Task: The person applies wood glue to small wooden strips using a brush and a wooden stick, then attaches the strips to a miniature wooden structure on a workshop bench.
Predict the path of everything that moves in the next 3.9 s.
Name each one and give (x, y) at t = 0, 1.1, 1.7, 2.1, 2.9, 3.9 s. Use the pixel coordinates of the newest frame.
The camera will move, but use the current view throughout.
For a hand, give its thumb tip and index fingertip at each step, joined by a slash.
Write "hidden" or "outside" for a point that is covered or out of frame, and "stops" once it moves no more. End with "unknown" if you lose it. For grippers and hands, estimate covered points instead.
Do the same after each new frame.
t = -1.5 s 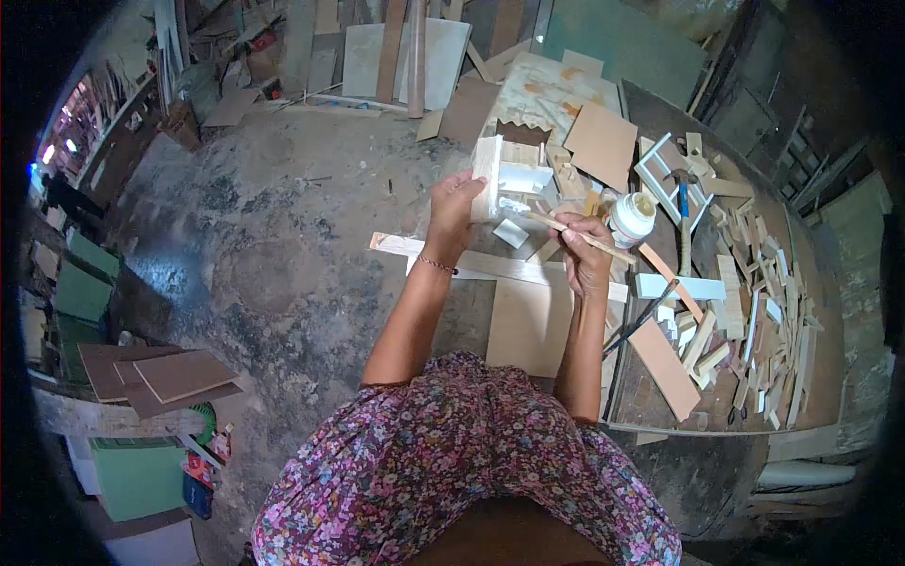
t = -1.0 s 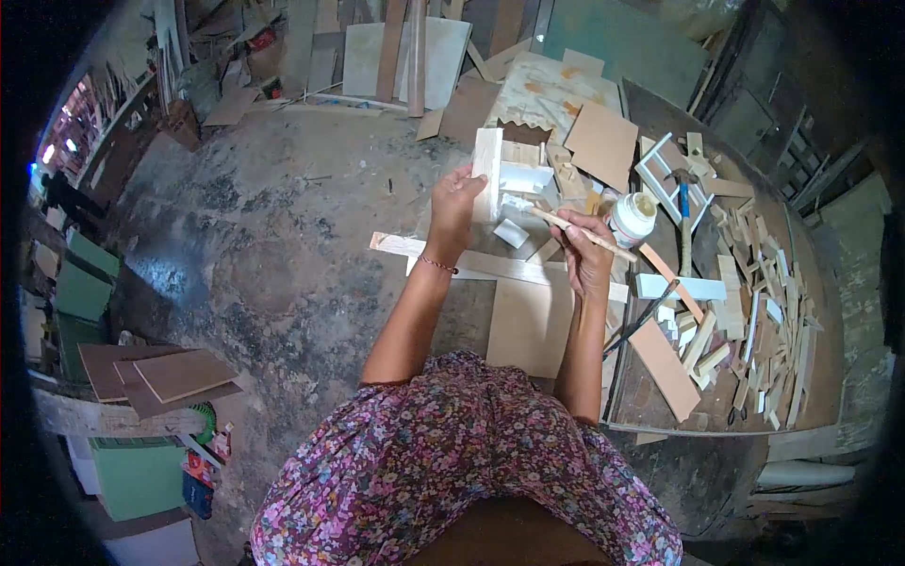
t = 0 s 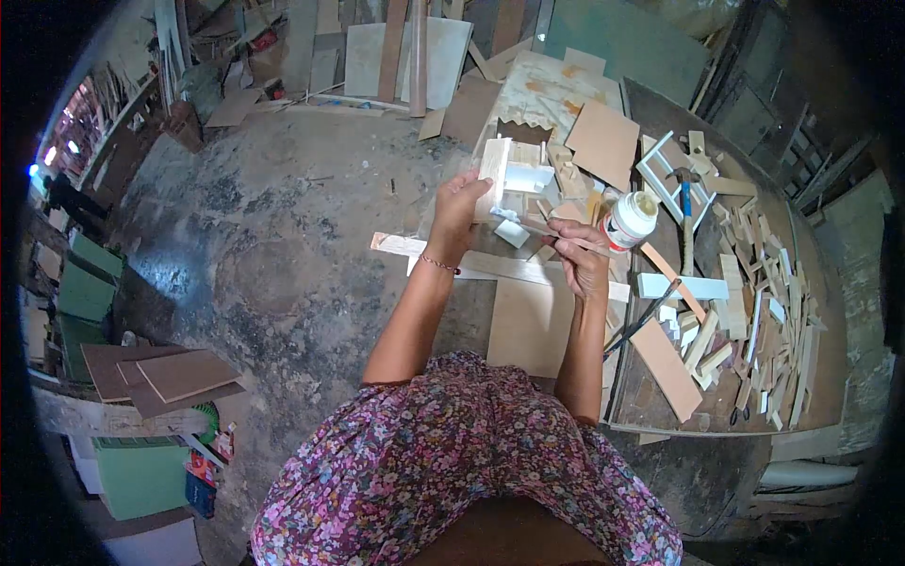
wooden-handled glue brush: (557, 235) (565, 227) (564, 227) (570, 222) (573, 234) (579, 231)
right hand: (560, 243)/(565, 233) (571, 225)/(566, 218) (573, 226)/(570, 220) (575, 219)/(572, 216) (575, 231)/(571, 227) (580, 227)/(578, 225)

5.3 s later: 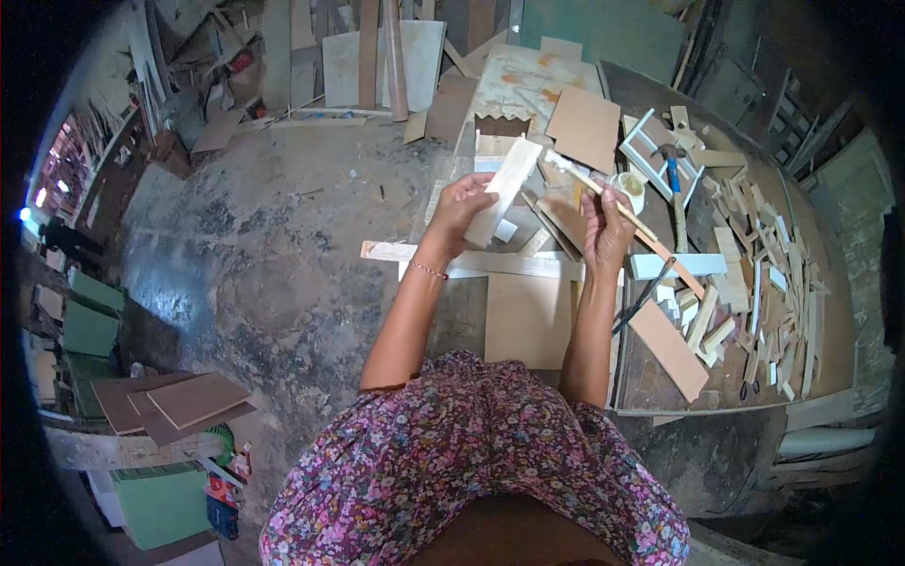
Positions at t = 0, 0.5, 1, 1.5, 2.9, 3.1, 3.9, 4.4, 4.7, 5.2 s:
short pale wooden strip: (503, 191) (493, 184) (486, 179) (485, 178) (487, 177) (492, 180) (495, 181) (489, 178) stops
wooden-handled glue brush: (601, 192) (571, 220) (564, 231) (560, 225) (561, 223) (565, 215) (565, 220) (566, 225) (557, 225) (565, 228)
left hand: (495, 197)/(499, 181) (492, 185)/(489, 173) (486, 179)/(480, 168) (483, 179)/(489, 171) (484, 179)/(479, 168) (489, 184)/(485, 169) (492, 184)/(487, 169) (486, 181)/(488, 169) stops
right hand: (608, 194)/(606, 188) (574, 215)/(571, 212) (562, 226)/(561, 224) (566, 222)/(564, 220) (561, 221)/(560, 216) (568, 210)/(567, 207) (567, 216)/(565, 215) (568, 222)/(566, 218) (562, 223)/(560, 218) (570, 229)/(570, 223)

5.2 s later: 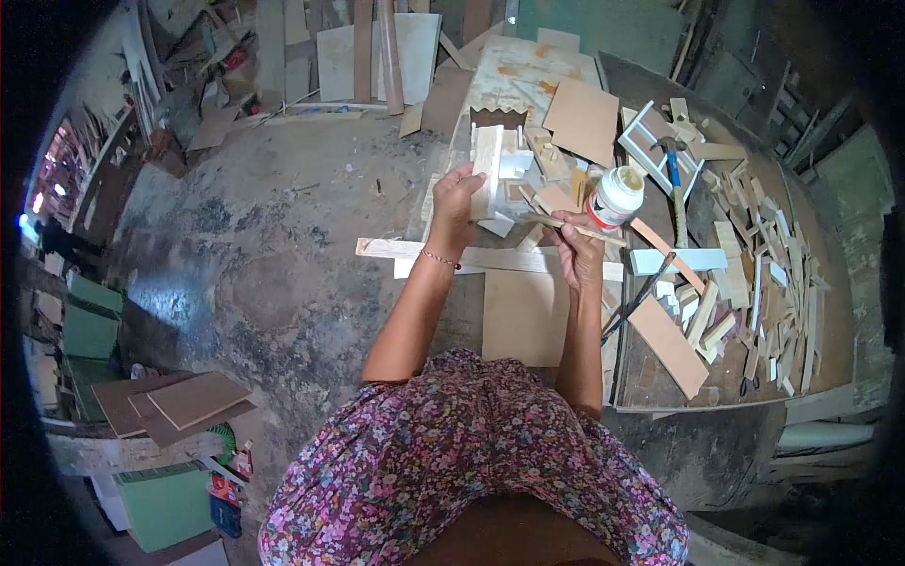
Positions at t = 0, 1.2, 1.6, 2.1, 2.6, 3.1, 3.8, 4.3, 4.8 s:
short pale wooden strip: (486, 171) (543, 212) (520, 241) (507, 217) (527, 243) (532, 278) (529, 271) (525, 264) (523, 235)
square plywood panel: (523, 317) (523, 317) (523, 317) (518, 296) (514, 306) (521, 318) (518, 312) (518, 312) (509, 300)
left hand: (480, 174)/(480, 163) (522, 222)/(520, 213) (500, 253)/(500, 242) (482, 231)/(483, 220) (495, 251)/(496, 244) (497, 279)/(500, 273) (500, 268)/(504, 264) (504, 262)/(504, 232) (484, 272)/(480, 258)
right hand: (569, 226)/(569, 220) (630, 228)/(642, 228) (559, 297)/(562, 298) (556, 294)/(559, 277) (550, 314)/(558, 291) (568, 322)/(567, 311) (569, 275)/(571, 270) (566, 269)/(564, 264) (567, 257)/(566, 253)

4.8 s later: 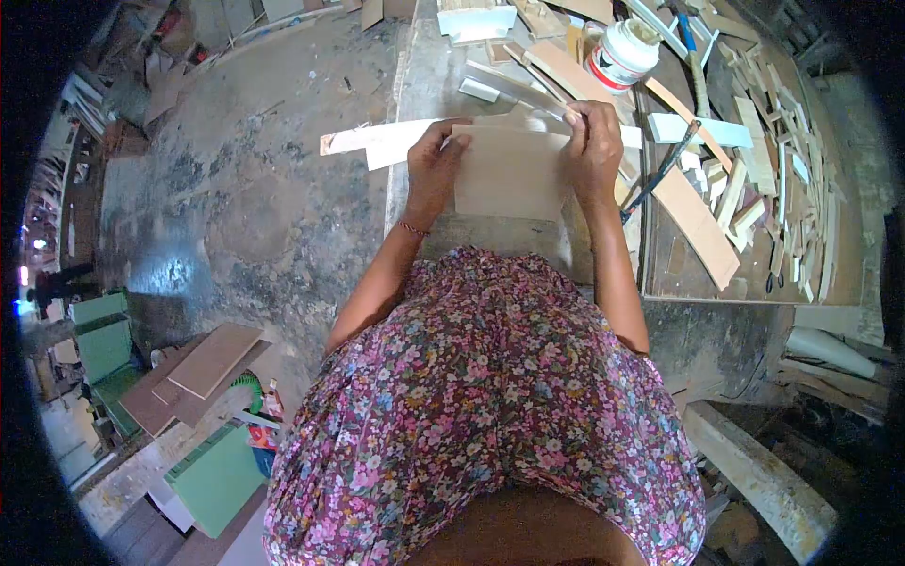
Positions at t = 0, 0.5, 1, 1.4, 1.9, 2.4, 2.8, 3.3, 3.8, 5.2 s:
short pale wooden strip: (518, 89) (512, 104) (530, 101) (532, 92) (520, 94) (506, 123) (504, 139) (499, 139) (497, 141) (509, 145)
square plywood panel: (509, 173) (510, 167) (513, 168) (515, 166) (513, 165) (503, 201) stops
left hand: (472, 141)/(464, 126) (472, 129)/(450, 93) (485, 123)/(464, 84) (484, 111)/(469, 84) (479, 108)/(466, 88) (473, 151)/(457, 127) (464, 160)/(446, 134) (458, 154)/(451, 134) stops
right hand: (580, 113)/(579, 109) (580, 117)/(577, 110) (596, 120)/(593, 113) (587, 111)/(586, 103) (574, 108)/(573, 101) (561, 127)/(557, 120) (553, 142)/(551, 138) (547, 148)/(545, 142) (546, 149)/(543, 142) (565, 152)/(559, 150)

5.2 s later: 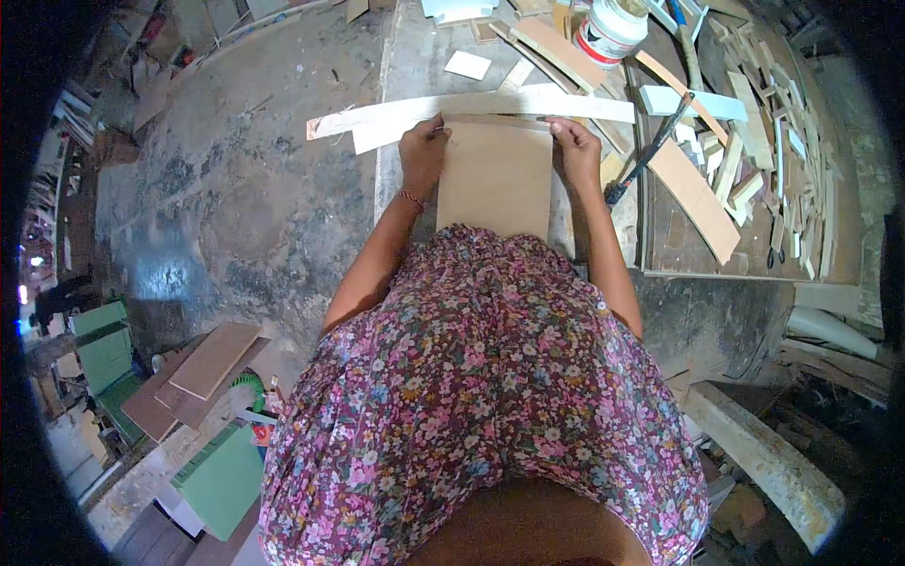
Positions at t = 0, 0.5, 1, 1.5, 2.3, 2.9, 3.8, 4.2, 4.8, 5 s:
short pale wooden strip: (498, 120) (499, 121) (498, 121) (511, 120) stops
left hand: (447, 132)/(440, 116) (448, 132)/(440, 118) (447, 132)/(437, 115) (472, 107)/(464, 81) (563, 123)/(545, 118) (554, 123)/(548, 119) stops
right hand: (556, 125)/(549, 123) (561, 132)/(553, 125) (561, 135)/(563, 126) (512, 172)/(523, 173) (495, 145)/(505, 151) (483, 141)/(496, 149) (459, 151)/(469, 145) (486, 135)/(499, 147) (481, 134)/(496, 142) (465, 141)/(476, 147)

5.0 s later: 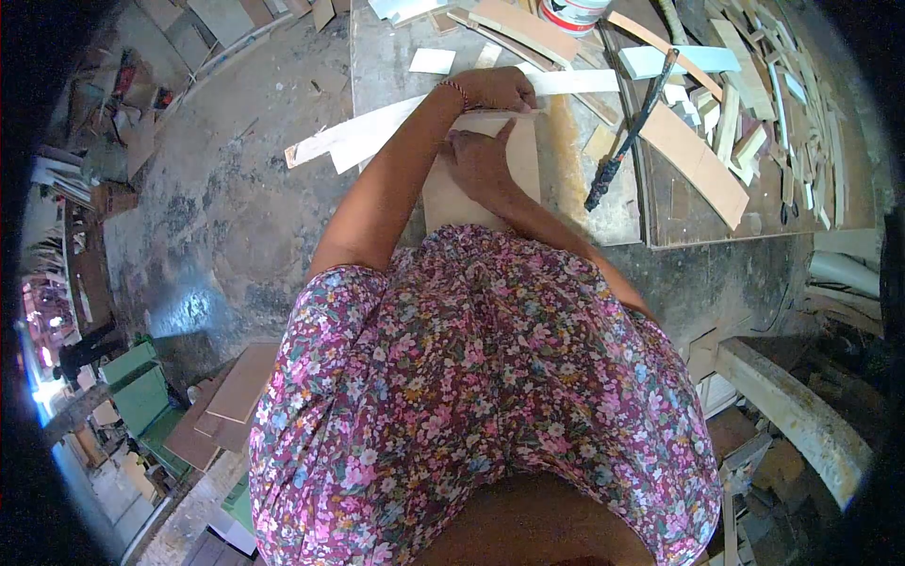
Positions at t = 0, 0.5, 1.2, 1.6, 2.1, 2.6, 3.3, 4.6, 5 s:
left hand: (529, 114)/(526, 108) (529, 116)/(528, 109) (528, 117)/(529, 108) (526, 114)/(528, 107) (528, 114)/(525, 107) (526, 113)/(521, 106) (503, 116)/(502, 109) (491, 118)/(495, 109) (490, 117)/(492, 111)
right hand: (438, 145)/(452, 147) (456, 135)/(475, 143) (462, 129)/(479, 132) (446, 139)/(463, 143) (436, 158)/(444, 149) (435, 152)/(452, 151) (423, 148)/(445, 154) (405, 153)/(427, 157) (401, 166)/(417, 160)

